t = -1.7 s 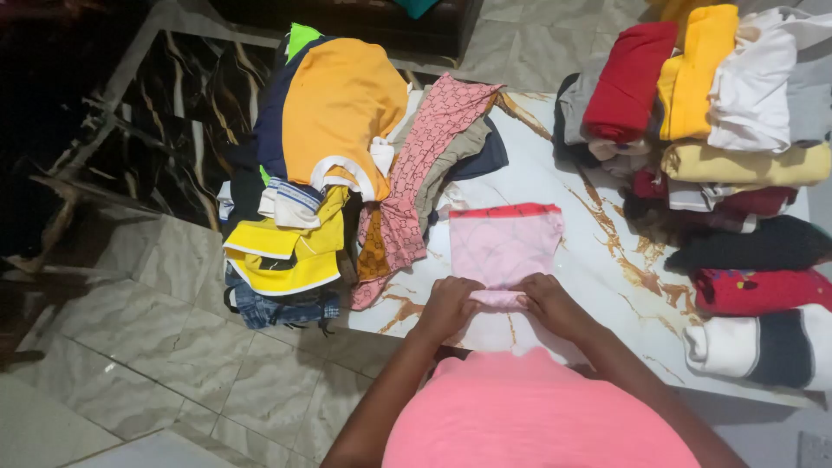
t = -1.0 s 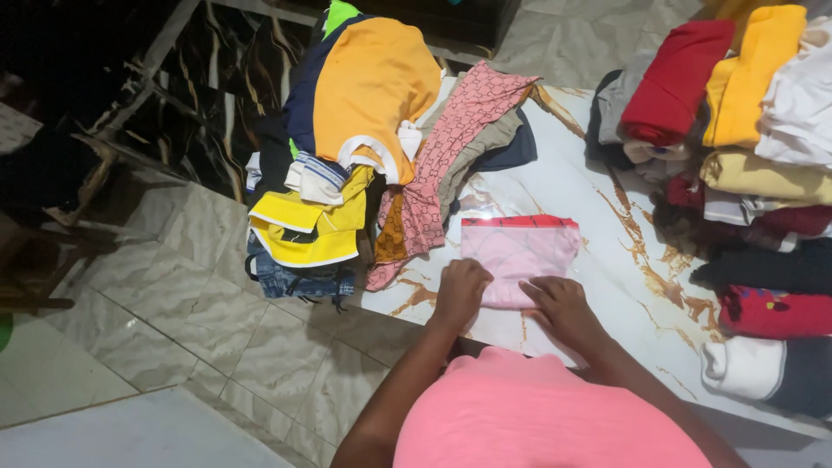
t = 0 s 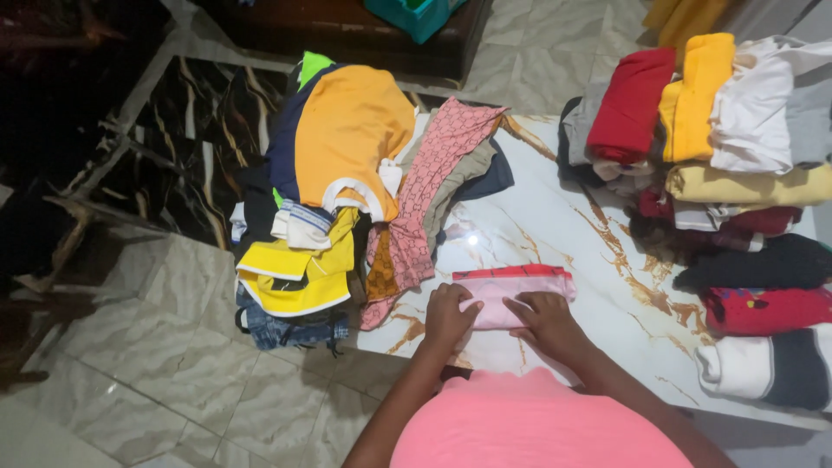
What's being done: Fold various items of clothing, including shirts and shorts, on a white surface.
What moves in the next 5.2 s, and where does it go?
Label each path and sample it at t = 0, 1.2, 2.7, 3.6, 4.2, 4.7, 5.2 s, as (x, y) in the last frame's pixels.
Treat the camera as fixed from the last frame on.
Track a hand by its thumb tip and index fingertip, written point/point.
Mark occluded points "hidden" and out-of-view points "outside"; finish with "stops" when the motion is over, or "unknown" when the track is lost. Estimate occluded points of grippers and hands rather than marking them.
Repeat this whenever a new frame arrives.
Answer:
light pink garment with red trim: (510, 295) (525, 261) (674, 95) stops
pink and brown patterned shirt: (421, 195) (421, 195) (421, 195) (421, 195) (418, 200) (440, 240) (496, 224)
left hand: (479, 305)/(467, 297) (529, 260)/(526, 245) (620, 129)/(603, 107) (411, 246)/(395, 226) (395, 242)/(392, 238) (432, 275)/(429, 254) (438, 272)/(396, 257)
right hand: (511, 333)/(506, 300) (543, 266)/(545, 251) unknown

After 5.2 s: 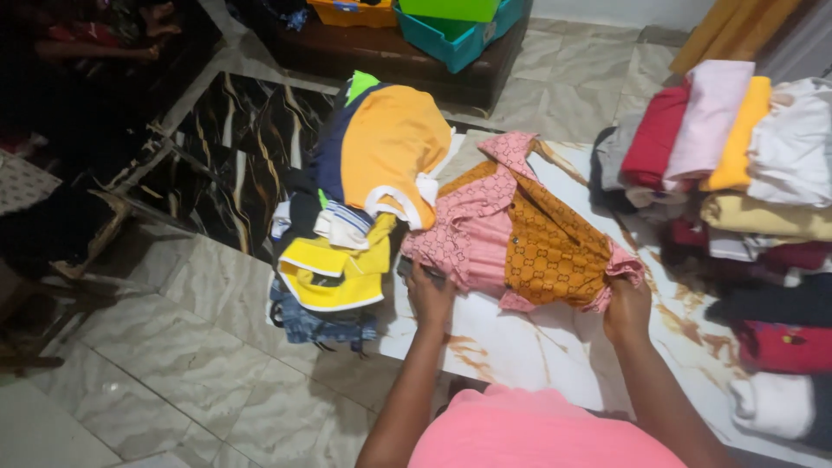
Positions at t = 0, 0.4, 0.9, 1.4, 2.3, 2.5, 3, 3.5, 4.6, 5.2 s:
pink and brown patterned shirt: (514, 234) (542, 243) (568, 263) (570, 278) (571, 281) (567, 285) (540, 280) (524, 273) (530, 267) (557, 252)
left hand: (452, 276)/(413, 258) (473, 277)/(442, 276) (501, 316)/(491, 302) (493, 345)/(485, 342) (470, 308)/(453, 292) (466, 301)/(455, 294) (469, 304)/(472, 296) (459, 302)/(457, 295) (500, 256)/(491, 252) (539, 229)/(545, 232)
right hand: (607, 273)/(606, 263) (647, 285)/(647, 274) (681, 301)/(678, 292) (695, 315)/(688, 323) (686, 319)/(699, 318) (685, 302)/(694, 306) (560, 289)/(559, 267) (497, 305)/(489, 279) (561, 264)/(565, 265) (602, 229)/(587, 228)

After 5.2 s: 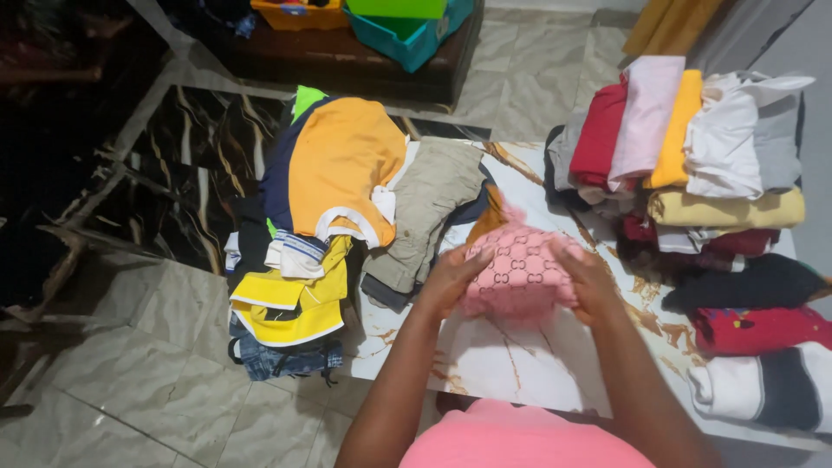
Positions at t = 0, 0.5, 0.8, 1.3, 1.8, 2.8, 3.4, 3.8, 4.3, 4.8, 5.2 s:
pink and brown patterned shirt: (519, 266) (568, 311) (593, 339) (579, 335) (585, 341) (533, 260) (520, 302) (517, 303) (526, 307) (532, 306) (533, 307)
left hand: (492, 254)/(501, 252) (521, 282)/(540, 274) (541, 311)/(562, 304) (524, 323)/(548, 311) (524, 320)/(546, 314) (498, 316)/(495, 312) (491, 356)/(481, 354) (495, 344)/(487, 337) (510, 332)/(505, 323) (516, 344)/(512, 331) (522, 325)/(514, 309)
right hand: (556, 246)/(544, 243) (635, 255)/(604, 255) (632, 281)/(605, 271) (626, 316)/(598, 297) (670, 307)/(623, 308) (579, 326)/(574, 318) (564, 370)/(566, 362) (519, 318)/(523, 303) (547, 315)/(550, 304) (564, 334)/(586, 327) (562, 323)/(580, 316)

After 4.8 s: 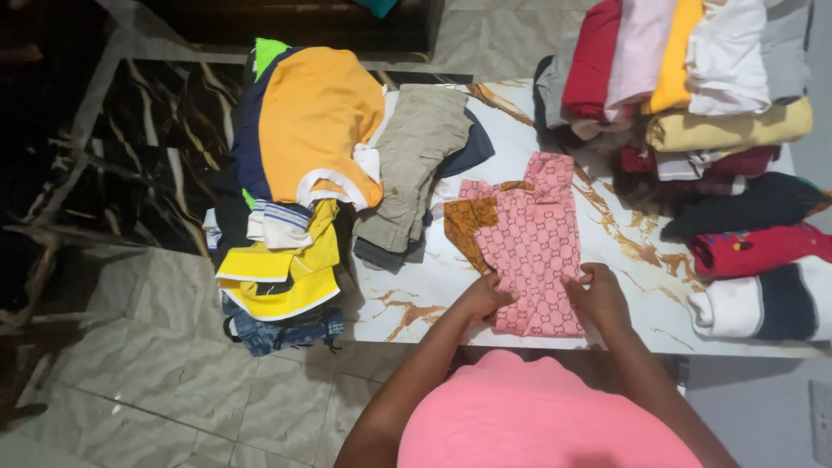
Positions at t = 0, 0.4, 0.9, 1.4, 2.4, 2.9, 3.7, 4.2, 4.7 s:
left hand: (519, 292)/(514, 281) (523, 273)/(514, 259) (528, 300)/(522, 274) (520, 333)/(537, 308) (472, 237)/(444, 221) (463, 234)/(454, 232) (521, 267)/(529, 258) (492, 325)/(506, 299) (508, 310)/(499, 306)
right hand: (566, 277)/(587, 268) (563, 267)/(581, 258) (576, 260)/(566, 266) (572, 292)/(549, 282) (511, 273)/(520, 246) (503, 265)/(507, 238) (571, 300)/(567, 286) (565, 335)/(558, 314) (572, 327)/(571, 300)

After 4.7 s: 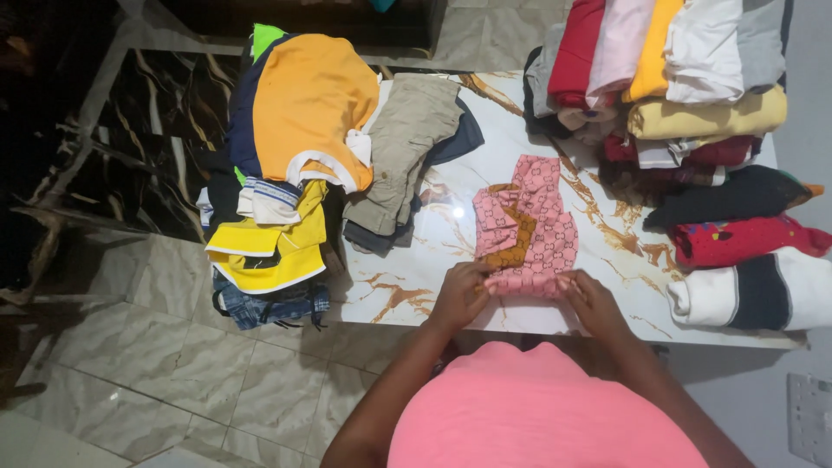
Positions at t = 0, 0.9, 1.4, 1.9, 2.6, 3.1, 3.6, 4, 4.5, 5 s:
pink and brown patterned shirt: (525, 238) (524, 237) (526, 249) (529, 247) (510, 271) (510, 269) (571, 170) (644, 15) (639, 21) (645, 22)
left hand: (490, 290)/(481, 286) (491, 288)/(495, 271) (497, 256)/(491, 244) (488, 245)/(482, 235) (499, 259)/(489, 246) (504, 249)/(498, 229) (582, 148)/(551, 130) outside (638, 35)/outside (642, 61)/(653, 20)
right hand: (551, 308)/(552, 282) (537, 290)/(532, 271) (551, 268)/(556, 259) (526, 279)/(524, 259) (518, 261)/(516, 247) (520, 259)/(514, 249) (579, 177)/(595, 145) (657, 23)/(666, 7) (652, 42)/(665, 11) (661, 59)/(664, 26)

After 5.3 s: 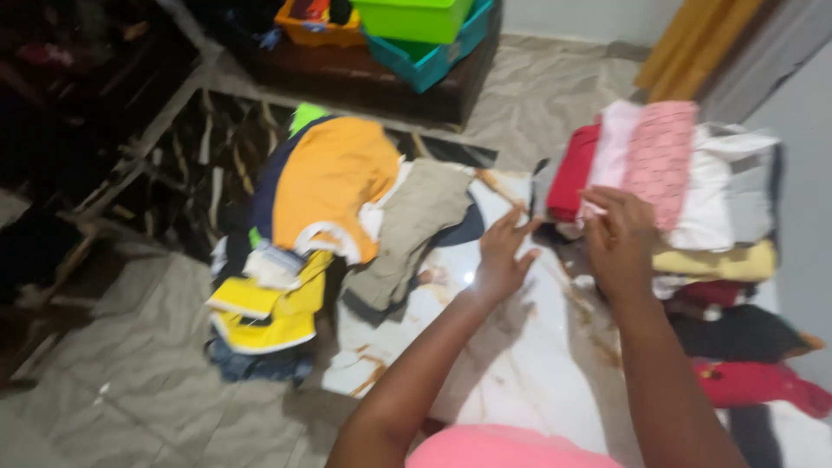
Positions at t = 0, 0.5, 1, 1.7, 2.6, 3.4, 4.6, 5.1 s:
khaki cargo shorts: (410, 227) (399, 229) (409, 262) (459, 288) (442, 287) (491, 348) (482, 326) (474, 323)
left hand: (537, 253)/(536, 216) (386, 300)/(375, 283) (418, 342)/(422, 327) (431, 345)/(429, 320) (415, 332)/(405, 311) (431, 369)/(439, 361) (422, 354)/(419, 332) (413, 350)/(405, 328)
right hand: (590, 212)/(589, 194) (407, 304)/(403, 293) (436, 281)/(440, 282) (479, 329)/(507, 316) (463, 337)/(463, 327) (508, 332)/(495, 309) (545, 369)/(544, 342) (535, 359)/(552, 343)

